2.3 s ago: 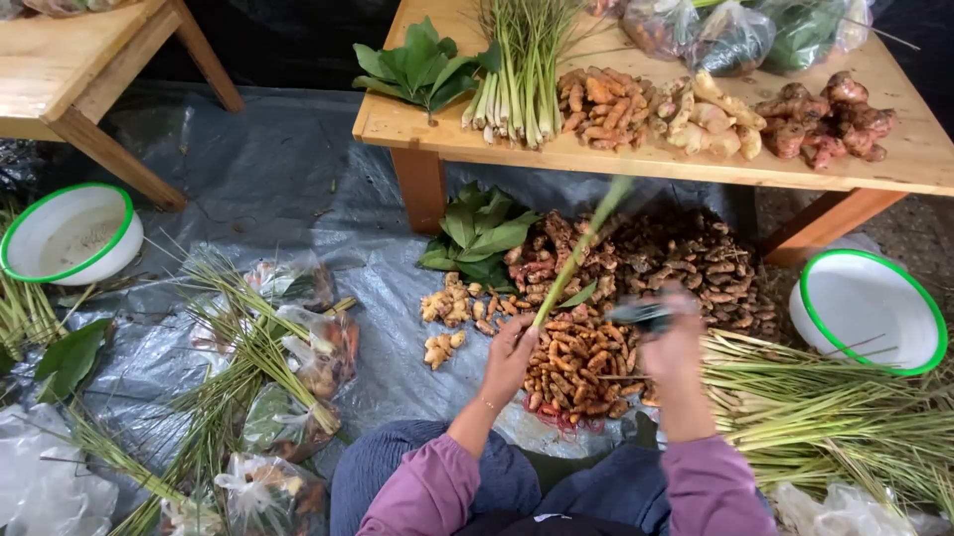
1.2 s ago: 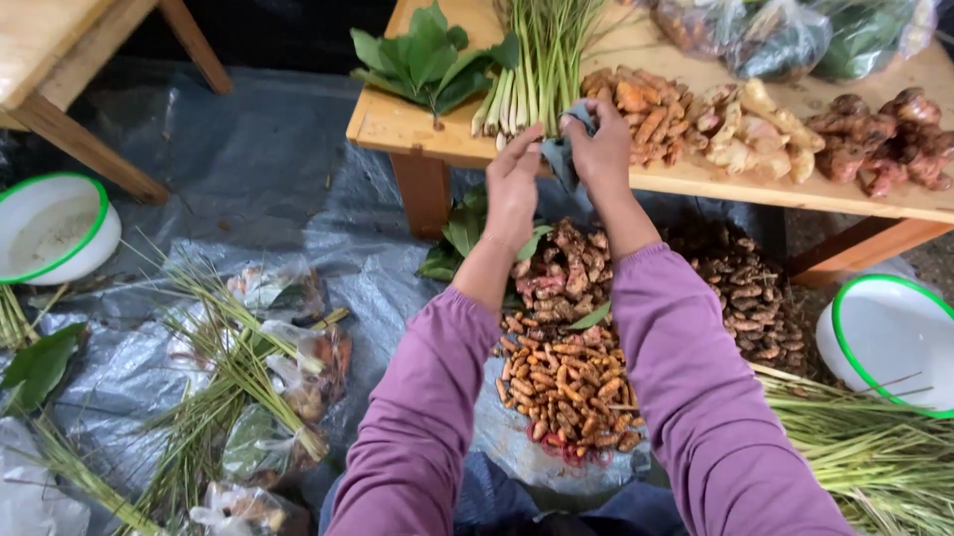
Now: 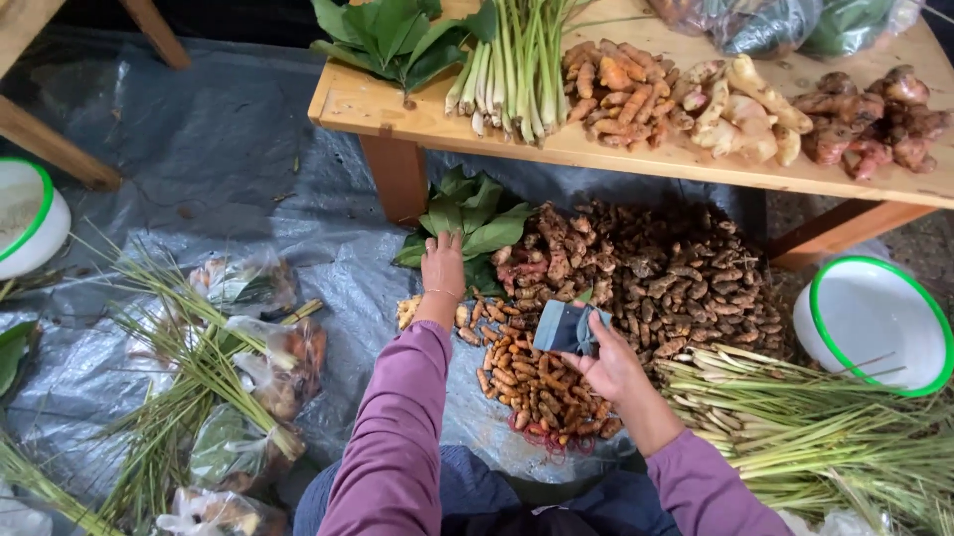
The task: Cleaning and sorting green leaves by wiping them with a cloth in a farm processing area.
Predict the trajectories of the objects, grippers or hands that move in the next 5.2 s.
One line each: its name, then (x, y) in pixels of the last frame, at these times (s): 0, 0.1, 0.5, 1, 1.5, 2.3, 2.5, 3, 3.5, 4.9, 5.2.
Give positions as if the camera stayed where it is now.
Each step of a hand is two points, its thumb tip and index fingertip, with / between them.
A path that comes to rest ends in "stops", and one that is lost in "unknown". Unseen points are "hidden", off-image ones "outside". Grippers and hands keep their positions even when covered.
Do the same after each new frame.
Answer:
blue-grey cloth: (568, 328) (568, 329) (574, 331) (572, 333) (582, 310) (536, 328) (557, 344) (523, 343) (580, 338) (610, 344) (582, 350)
sprig of three large green leaves: (484, 229) (484, 229) (459, 230) (471, 231) (493, 286) (511, 282) (516, 288) (525, 280) (540, 298) (557, 307) (575, 309)
left hand: (454, 254)/(459, 235) (457, 257)/(464, 240) (459, 260)/(463, 255) (478, 267)/(464, 261) (482, 328)/(473, 318) (503, 345)/(507, 320) (507, 347)/(508, 314) (519, 354)/(518, 319) (531, 366)/(531, 317) (535, 359)/(539, 330) (540, 364)/(549, 349)
right hand: (593, 308)/(580, 298) (592, 309)/(582, 299) (607, 315)/(592, 311) (603, 322)/(589, 315) (603, 313)/(607, 312) (539, 356)/(539, 316) (572, 324)/(560, 323) (511, 383)/(506, 338) (593, 326)/(574, 324) (631, 312)/(591, 303) (557, 344)/(564, 335)

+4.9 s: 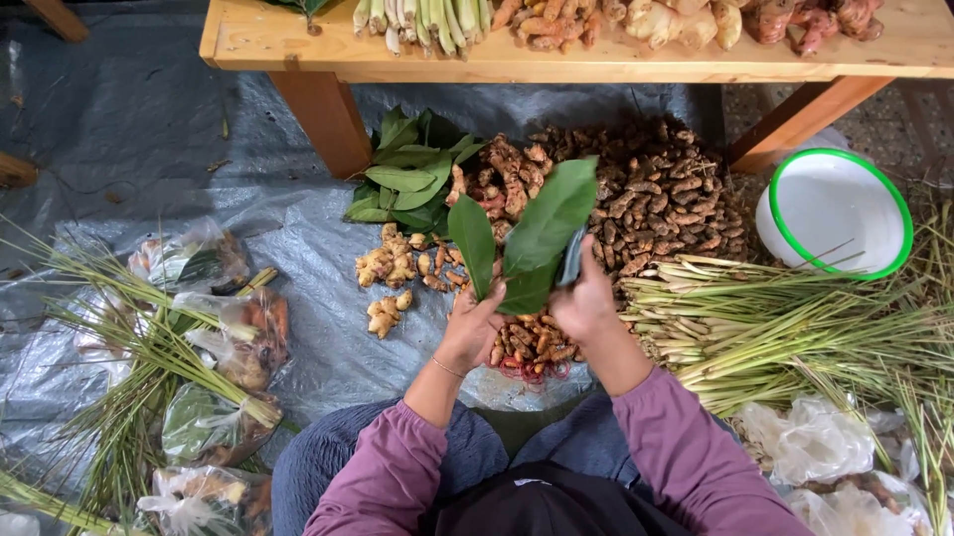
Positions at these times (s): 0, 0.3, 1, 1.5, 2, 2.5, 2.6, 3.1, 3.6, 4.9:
blue-grey cloth: (572, 258) (548, 270) (649, 214) (481, 301) (566, 233) (490, 301) (499, 304) (546, 272) (513, 277) (506, 263)
sprig of three large green leaves: (525, 238) (543, 238) (558, 271) (524, 242) (534, 268) (529, 256) (534, 259) (557, 325) (558, 249) (503, 219)
left hand: (503, 286)/(504, 258) (509, 292)/(517, 276) (515, 302)/(519, 283) (510, 296)/(512, 273) (518, 307)/(522, 274) (512, 314)/(515, 278) (514, 325)/(522, 299) (521, 344)/(542, 305) (516, 300)/(519, 264) (494, 290)/(489, 263)
right hand: (589, 222)/(551, 220) (522, 268)/(529, 258) (657, 203)/(664, 192) (495, 311)/(476, 298) (574, 234)/(566, 216) (489, 312)/(472, 279) (495, 304)/(481, 276) (528, 260)/(524, 255) (508, 287)/(506, 258) (504, 300)/(488, 265)

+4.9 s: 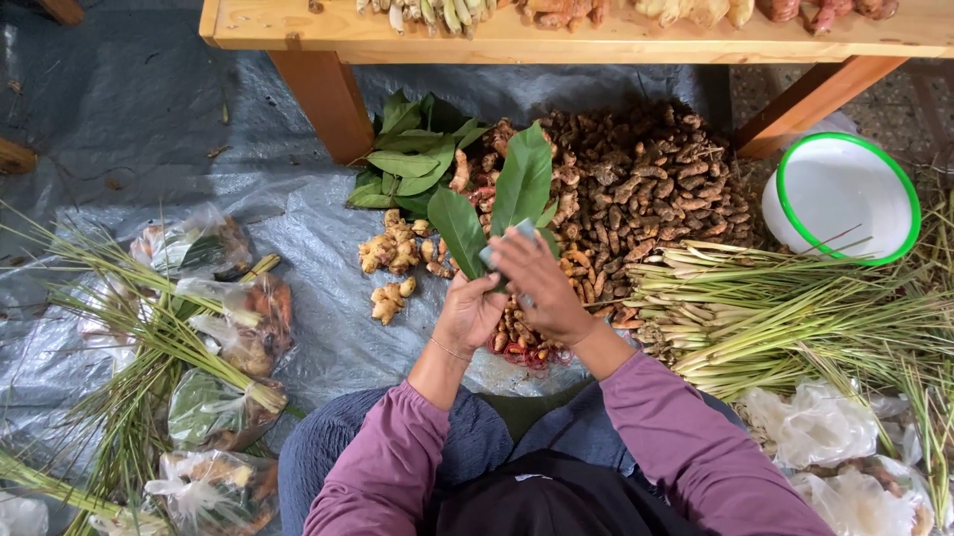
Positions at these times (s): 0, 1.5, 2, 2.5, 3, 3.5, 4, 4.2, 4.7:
blue-grey cloth: (507, 250) (534, 243) (529, 243) (519, 278) (540, 244) (529, 251) (566, 230) (599, 218) (570, 239)
sprig of three large green leaves: (504, 205) (506, 273) (542, 271) (510, 228) (542, 239) (535, 236) (523, 218) (521, 215) (464, 206)
left hand: (495, 278)/(490, 251) (517, 324)/(510, 290) (539, 327)/(538, 265) (509, 295)/(490, 233) (550, 278)/(487, 228) (523, 267)/(517, 272) (528, 285)/(529, 276) (527, 281)/(530, 269) (496, 261)/(494, 246)
right hand: (505, 287)/(488, 252) (536, 249)/(526, 217) (589, 222)/(563, 222) (531, 257)/(518, 237) (563, 233)/(563, 238) (536, 249)/(545, 247) (577, 234)/(586, 229) (600, 216)/(608, 210) (578, 216)/(586, 212)

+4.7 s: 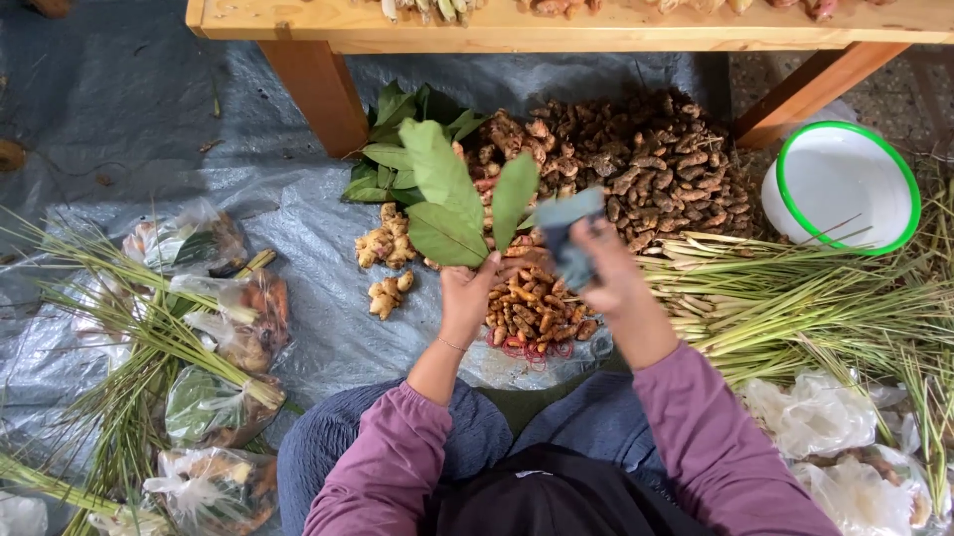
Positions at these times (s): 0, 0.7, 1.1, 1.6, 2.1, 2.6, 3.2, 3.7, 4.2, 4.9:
blue-grey cloth: (569, 234) (590, 217) (557, 253) (601, 209) (577, 237) (563, 238) (554, 248) outside (454, 103) (516, 248)
sprig of three large green leaves: (462, 201) (529, 213) (539, 220) (553, 269) (547, 261) (536, 275) (525, 194) outside outside outside
left hand: (495, 256)/(493, 242) (544, 285)/(544, 290) (528, 288)/(530, 288) (527, 300)/(532, 295) (520, 286)/(522, 287) (524, 281)/(526, 274) (474, 249)/(487, 233) outside (335, 38)/(333, 0) (377, 151)/(380, 137)
right hand: (578, 211)/(586, 207) (590, 203)/(595, 210) (545, 246)/(559, 240) (601, 192)/(620, 200) (582, 230)/(597, 226) (562, 224)/(578, 222) (530, 233)/(546, 234) outside (475, 100)/(478, 85) (520, 239)/(523, 234)

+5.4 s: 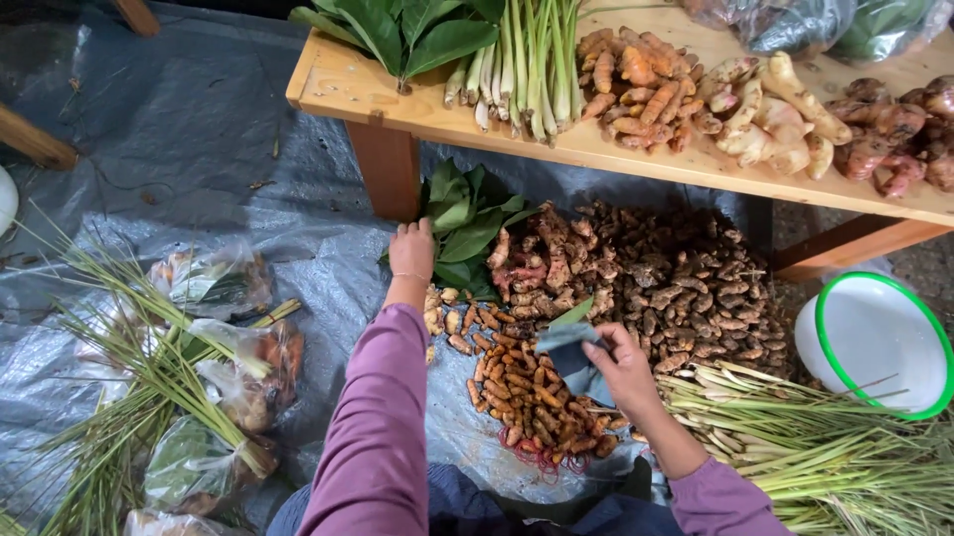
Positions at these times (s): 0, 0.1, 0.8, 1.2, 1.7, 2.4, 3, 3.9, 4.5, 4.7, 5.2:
blue-grey cloth: (575, 359) (582, 358) (552, 366) (579, 349) (641, 321) (539, 372) (641, 332) (561, 374) (646, 338) (705, 328) (547, 404)
sprig of three pointed green leaves: (447, 213) (449, 210) (516, 313) (533, 330) (547, 347) (533, 318) (551, 344) (565, 333) (571, 372) (589, 377) (573, 354)
left hand: (424, 230)/(423, 226) (422, 233)/(421, 231) (514, 380)/(513, 354) (539, 390)/(539, 379) (552, 397)/(551, 394) (526, 372)/(529, 365) (554, 395)/(549, 386) (540, 398)/(547, 390) (557, 412)/(562, 403) (557, 416)/(560, 406) (544, 413)/(551, 430)
right hand: (584, 343)/(585, 340) (586, 337)/(587, 333) (543, 374)/(550, 354) (560, 343)/(581, 334) (629, 317)/(644, 309) (531, 378)/(536, 365) (627, 325)/(642, 319) (555, 376)/(563, 353) (621, 332)/(646, 315) (695, 320)/(718, 311) (551, 409)/(541, 384)

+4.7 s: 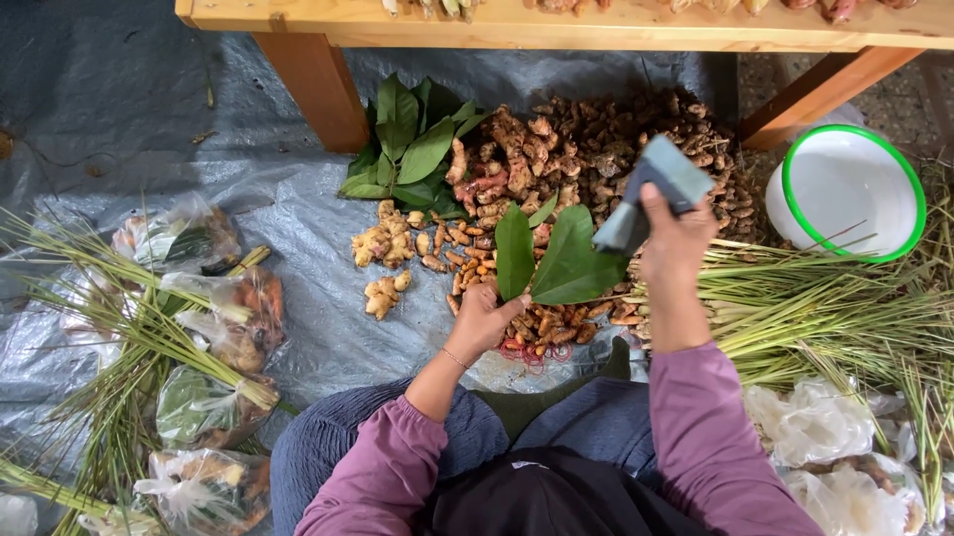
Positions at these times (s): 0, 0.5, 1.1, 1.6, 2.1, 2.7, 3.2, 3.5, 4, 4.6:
blue-grey cloth: (656, 189) (511, 287) (555, 245) (629, 203) (519, 272) (578, 233) (627, 205) (523, 269) (521, 262) (540, 247)
sprig of three pointed green leaves: (553, 261) (534, 240) (537, 273) (568, 278) (520, 229) (557, 281) (525, 220) (508, 205) (521, 198) (527, 193)
left hand: (527, 302)/(529, 293) (514, 302)/(523, 316) (537, 304)/(535, 345) (535, 301)/(537, 327) (518, 291)/(521, 310) (546, 305)/(548, 325) (489, 281)/(491, 239) (488, 283)/(474, 228) (506, 275)/(486, 235) (521, 282)/(515, 264)
right hand: (645, 183)/(667, 169) (516, 291)/(503, 270) (541, 244)/(553, 223) (614, 196)/(634, 179) (520, 284)/(518, 260) (561, 227)/(576, 208) (619, 207)/(621, 192) (510, 282)/(513, 254) (514, 264)/(523, 246) (528, 247)/(541, 242)

